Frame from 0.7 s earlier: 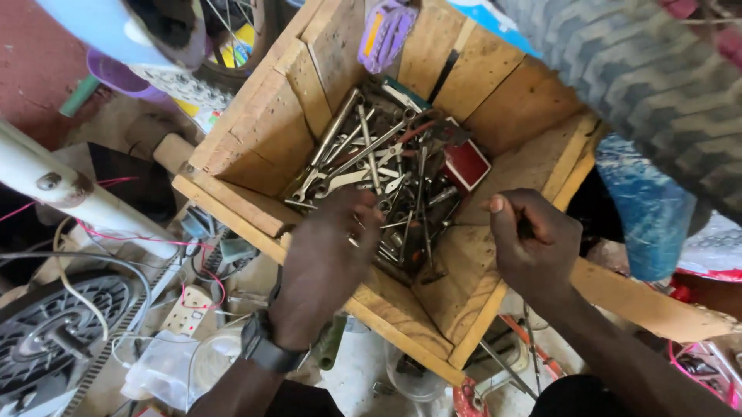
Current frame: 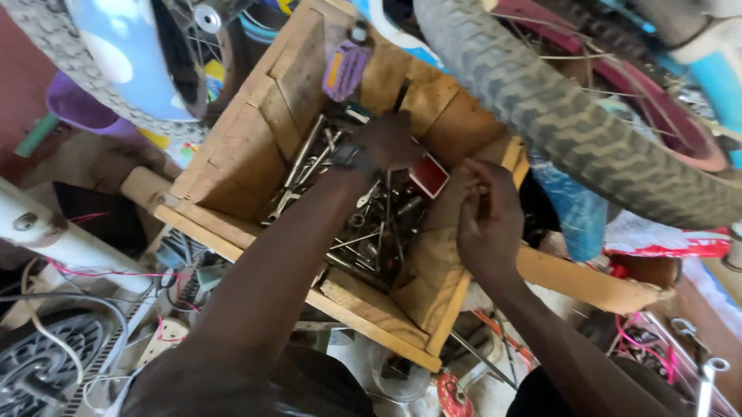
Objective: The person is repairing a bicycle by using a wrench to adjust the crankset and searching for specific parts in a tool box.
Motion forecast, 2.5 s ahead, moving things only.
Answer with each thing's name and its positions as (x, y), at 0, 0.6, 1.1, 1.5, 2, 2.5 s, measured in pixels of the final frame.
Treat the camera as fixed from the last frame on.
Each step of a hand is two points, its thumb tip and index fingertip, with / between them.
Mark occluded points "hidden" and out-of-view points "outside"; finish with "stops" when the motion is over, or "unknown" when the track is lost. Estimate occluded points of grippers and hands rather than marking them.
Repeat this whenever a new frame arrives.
bunch of metal wrenches: (319, 164) (334, 189) (334, 182) (322, 171) stops
left hand: (410, 122)/(405, 132) (359, 150)/(346, 108) (375, 149)/(367, 149) (392, 152)/(386, 158) (368, 176)/(354, 171) (337, 203)/(328, 206)

